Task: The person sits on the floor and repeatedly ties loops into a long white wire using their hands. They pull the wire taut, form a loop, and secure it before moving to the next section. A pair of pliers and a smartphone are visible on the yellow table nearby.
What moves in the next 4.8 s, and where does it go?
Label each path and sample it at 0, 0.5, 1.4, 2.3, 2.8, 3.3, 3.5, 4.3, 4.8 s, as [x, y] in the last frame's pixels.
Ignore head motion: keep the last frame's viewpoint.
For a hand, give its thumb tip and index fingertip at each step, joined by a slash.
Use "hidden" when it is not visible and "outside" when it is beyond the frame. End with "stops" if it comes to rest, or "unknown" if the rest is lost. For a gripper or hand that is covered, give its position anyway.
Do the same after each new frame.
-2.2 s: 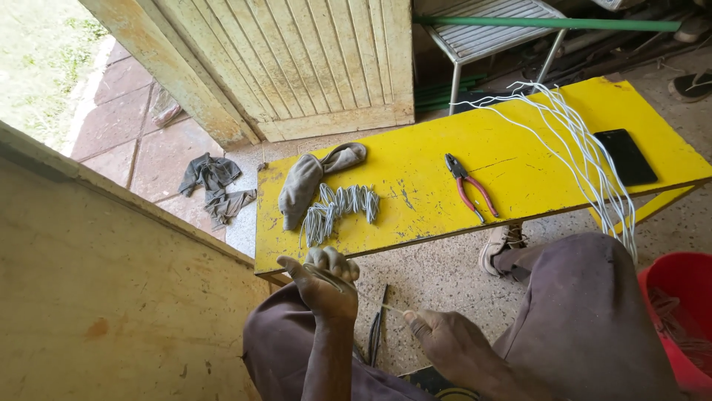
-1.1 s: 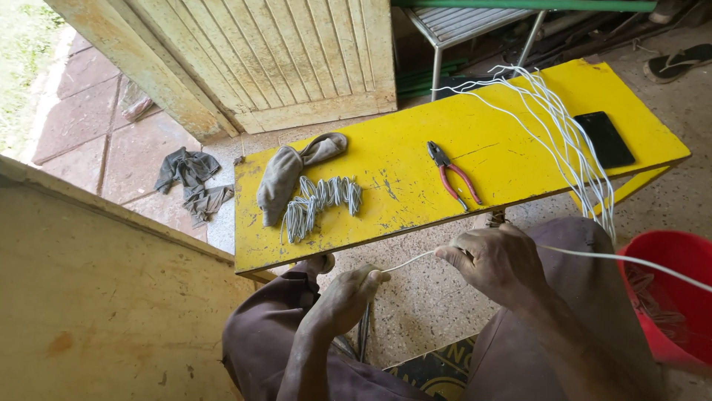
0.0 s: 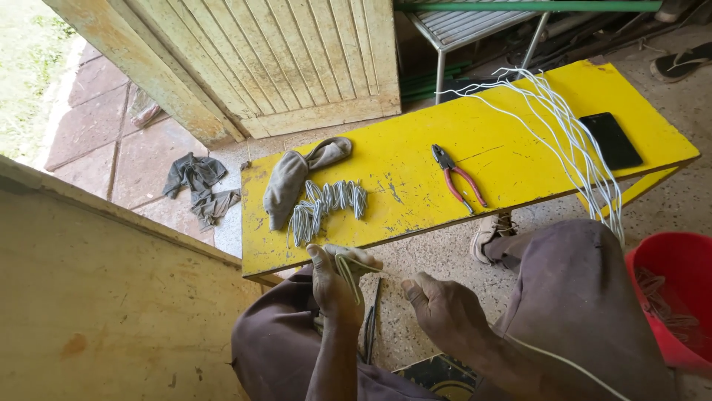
long white wire: [354, 268] [367, 289] [405, 273] [355, 257] [346, 275] [360, 255] [378, 262] [375, 267] [346, 273]
left hand: [309, 248]/[354, 256] [311, 255]/[349, 269] [395, 278]/[388, 286] [322, 246]/[336, 253] [304, 253]/[319, 251] [338, 243]/[346, 227] [365, 249]/[357, 273] [355, 249]/[374, 278] [314, 254]/[336, 261]
right hand: [407, 284]/[420, 303] [387, 303]/[386, 331] [426, 275]/[450, 275] [414, 276]/[414, 299] [381, 295]/[408, 329] [395, 270]/[420, 291] [399, 269]/[427, 281] [404, 268]/[433, 281] [402, 295]/[416, 328]

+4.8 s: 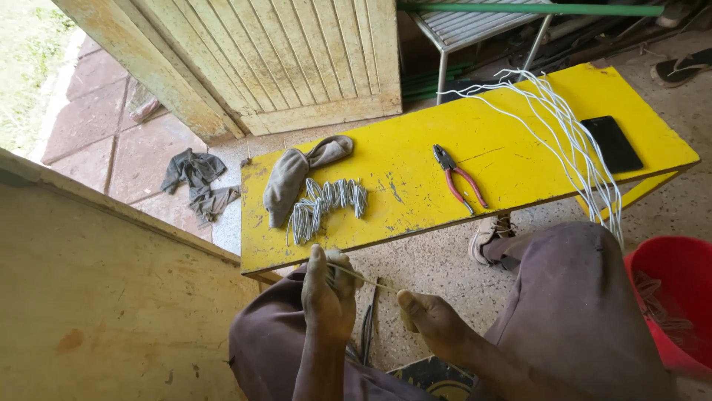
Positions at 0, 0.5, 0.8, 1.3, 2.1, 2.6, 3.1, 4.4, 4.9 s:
long white wire: [347, 273] [343, 287] [343, 278] [386, 282] [365, 287] [367, 296] [372, 309] [390, 287] [368, 285]
left hand: [315, 253]/[338, 260] [304, 254]/[339, 259] [313, 252]/[339, 243] [374, 258]/[357, 292] [343, 248]/[360, 265] [336, 249]/[365, 285] [309, 258]/[340, 280] [369, 262]/[402, 262] [344, 256]/[383, 265]
right hand: [404, 296]/[417, 329] [386, 311]/[411, 340] [393, 296]/[409, 325] [402, 287]/[437, 291] [401, 294]/[418, 325] [394, 305]/[410, 337] [385, 314]/[399, 344] [405, 281]/[400, 310] [403, 286]/[414, 298]

